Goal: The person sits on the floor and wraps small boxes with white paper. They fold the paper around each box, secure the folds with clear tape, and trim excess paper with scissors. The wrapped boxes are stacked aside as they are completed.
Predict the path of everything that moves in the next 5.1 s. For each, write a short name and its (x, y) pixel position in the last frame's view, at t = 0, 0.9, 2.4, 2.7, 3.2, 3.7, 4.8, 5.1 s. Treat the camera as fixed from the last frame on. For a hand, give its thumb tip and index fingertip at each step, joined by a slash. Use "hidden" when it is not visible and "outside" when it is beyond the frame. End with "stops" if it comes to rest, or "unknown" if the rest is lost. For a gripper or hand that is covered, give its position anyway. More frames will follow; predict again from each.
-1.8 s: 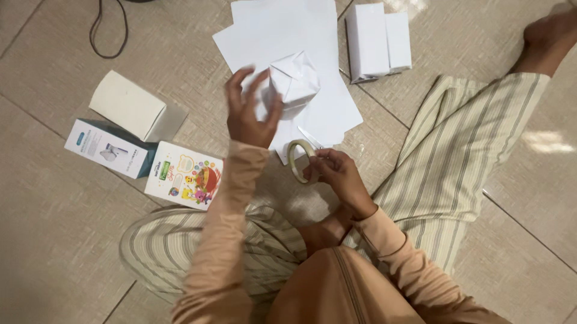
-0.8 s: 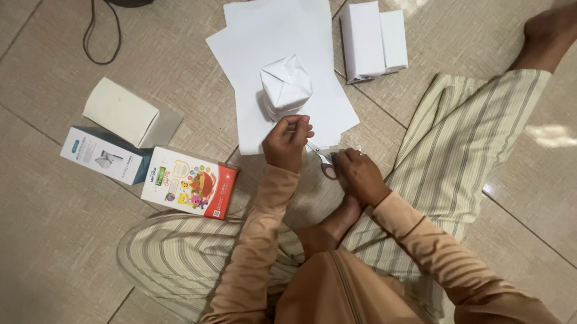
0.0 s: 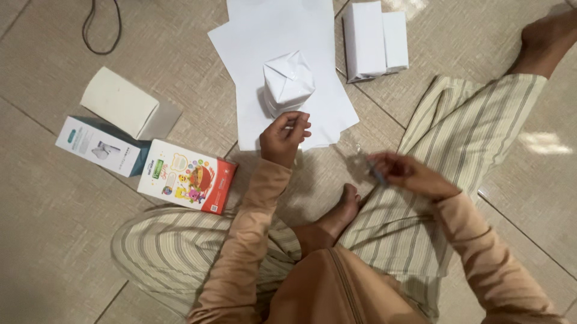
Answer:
roll of clear tape: hidden hidden (299, 146) (297, 140) (300, 144) (248, 141) (204, 139) (205, 121)
scissors with red and grey handles: (371, 167) (354, 110) (341, 156) stops
left hand: (305, 116)/(305, 116) (306, 117)/(306, 116) (335, 150)/(315, 113) (330, 142)/(303, 120) (321, 147)/(320, 129) (306, 146)/(303, 145) (267, 120)/(249, 102) (250, 98)/(236, 96)
right hand: (381, 180)/(367, 160) (368, 124)/(350, 111) (312, 148)/(321, 134) (359, 118)/(369, 107) (381, 92)/(384, 84) (397, 91)/(394, 100) (340, 63)/(340, 64) (331, 56)/(331, 59)

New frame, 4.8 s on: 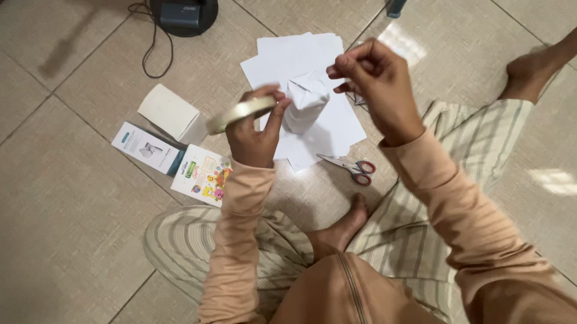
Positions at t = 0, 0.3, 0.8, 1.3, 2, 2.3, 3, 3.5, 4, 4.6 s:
roll of clear tape: (241, 114) (238, 111) (252, 112) (253, 113) (258, 115) (256, 115) (255, 122) (257, 122) (256, 120) (237, 133)
scissors with red and grey handles: (351, 167) (351, 167) (351, 167) (351, 167) (351, 167) (351, 167) (354, 167) (327, 190) (300, 150) (302, 160)
left hand: (288, 102)/(277, 87) (274, 94)/(263, 92) (285, 88)/(277, 93) (286, 89)/(279, 94) (288, 93)/(285, 103) (283, 96)/(284, 107) (274, 107)/(278, 110) (278, 103)/(282, 104) (276, 102)/(280, 104) (255, 108)/(258, 110)
right hand: (343, 57)/(343, 60) (337, 64)/(337, 68) (337, 73)/(337, 78) (336, 79)/(334, 83) (331, 91)/(325, 95) (327, 100)/(325, 101) (359, 176)/(357, 156) (329, 201)/(318, 177) (286, 155)/(291, 142) (299, 172)/(300, 156)

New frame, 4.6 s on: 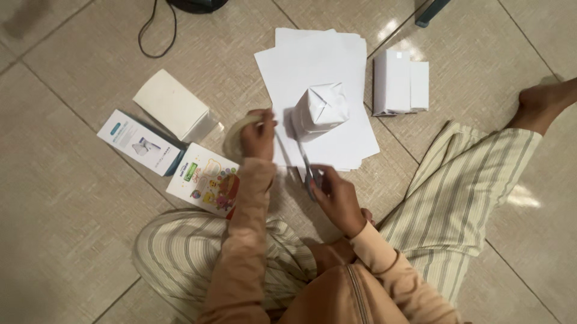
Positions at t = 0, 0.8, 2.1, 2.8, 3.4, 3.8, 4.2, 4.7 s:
box being wrapped in white paper: (322, 110) (315, 114) (321, 110) (321, 110) (321, 110) (321, 110) (321, 110) (335, 118)
roll of clear tape: (246, 136) (261, 180) (299, 178) (364, 165) (285, 204) (281, 203) hidden hidden
scissors with red and grey handles: (307, 167) (319, 197) stops
left hand: (269, 112)/(270, 113) (283, 152)/(281, 149) (310, 164)/(293, 147) (356, 173)/(349, 153) (306, 206)/(299, 190) (303, 204)/(296, 186) (307, 201)/(298, 184) (278, 118)/(300, 115)
right hand: (312, 185)/(314, 169) (296, 119)/(333, 78) (356, 160)/(354, 158) (410, 144)/(412, 138) (330, 151)/(333, 148) (326, 152)/(337, 144) (313, 143)/(365, 106) (348, 140)/(407, 113)

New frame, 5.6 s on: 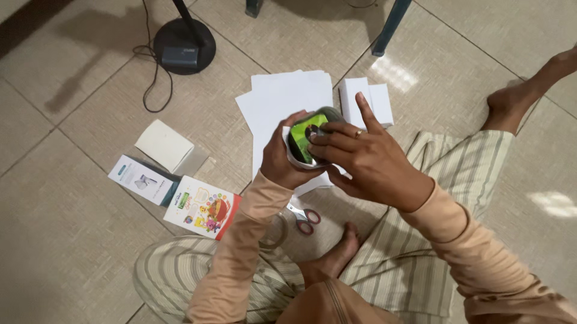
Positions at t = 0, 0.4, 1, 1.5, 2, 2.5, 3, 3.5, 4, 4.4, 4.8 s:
box being wrapped in white paper: (313, 140) (318, 159) (333, 193) (304, 107) (308, 134) (309, 147) (311, 143) (309, 140) stops
left hand: (330, 164)/(299, 109) (307, 144)/(301, 102) (334, 138)/(328, 131) (318, 144)/(276, 94) (299, 138)/(286, 117) (298, 126)/(300, 123) (312, 158)/(307, 134) (311, 156)/(309, 134) (311, 147)/(305, 151) (311, 145)/(305, 149) (306, 133)/(296, 119)
right hand: (328, 164)/(317, 154) (337, 147)/(334, 141) (375, 144)/(370, 137) (322, 132)/(340, 88) (318, 150)/(315, 120) (318, 167)/(316, 119) (319, 157)/(324, 127) (327, 155)/(315, 142) (319, 145)/(320, 147) (318, 143)/(319, 138) (311, 140)/(306, 112)

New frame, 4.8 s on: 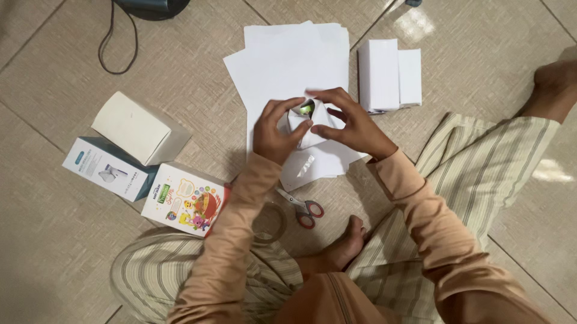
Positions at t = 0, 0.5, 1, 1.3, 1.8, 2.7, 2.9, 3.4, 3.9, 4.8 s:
box being wrapped in white paper: (308, 124) (310, 129) (310, 128) (312, 127) (312, 130) (303, 121) (283, 133) (243, 179) (257, 155) (259, 153)
scissors with red and grey handles: (301, 207) (301, 207) (301, 207) (301, 207) (301, 207) (301, 207) (297, 216) (311, 241) (318, 239) (321, 223)
left hand: (308, 124)/(298, 105) (302, 116)/(303, 115) (320, 152)/(308, 116) (319, 153)/(307, 119) (319, 150)/(308, 125) (314, 140)/(303, 115) (294, 149)/(278, 128) (261, 191)/(240, 172) (268, 169)/(251, 150) (269, 170)/(254, 149)
right hand: (315, 133)/(312, 97) (320, 128)/(310, 112) (321, 123)/(314, 116) (326, 129)/(316, 120) (313, 135)/(319, 133) (326, 199)/(320, 190) (306, 231)/(304, 221) (322, 250)/(320, 234) (324, 246)/(317, 238) (339, 236)/(325, 221)

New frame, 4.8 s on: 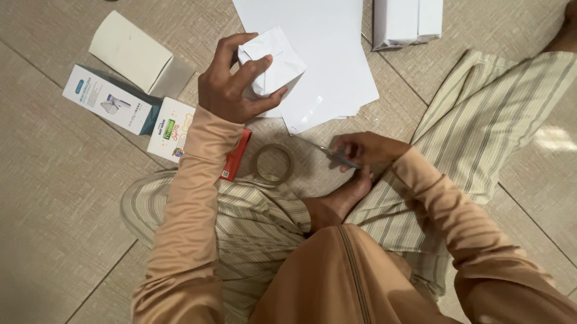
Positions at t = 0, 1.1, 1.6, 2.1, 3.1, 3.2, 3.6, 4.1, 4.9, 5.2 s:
box being wrapped in white paper: (271, 65) (310, 41) (310, 42) (289, 55) (293, 69) (293, 67) (295, 68) (286, 33) (294, 49) (306, 60)
roll of clear tape: (272, 165) (272, 165) (272, 165) (272, 165) (272, 165) (272, 165) (272, 165) (272, 165) (298, 162) (336, 150)
left hand: (282, 87)/(266, 57) (316, 66)/(305, 37) (316, 68)/(307, 37) (316, 83)/(301, 68) (313, 105)/(318, 101) (314, 105)/(319, 99) (317, 103)/(320, 95) (308, 58)/(289, 37) (310, 76)/(291, 51) (317, 82)/(302, 59)
right hand: (349, 168)/(334, 155) (303, 141)/(291, 131) (305, 127)/(297, 124) (316, 135)/(311, 133) (328, 121)/(326, 121) (333, 125)/(331, 124) (338, 123)/(331, 111) (294, 165)/(300, 143) (301, 178)/(300, 144) (353, 157)/(347, 122)

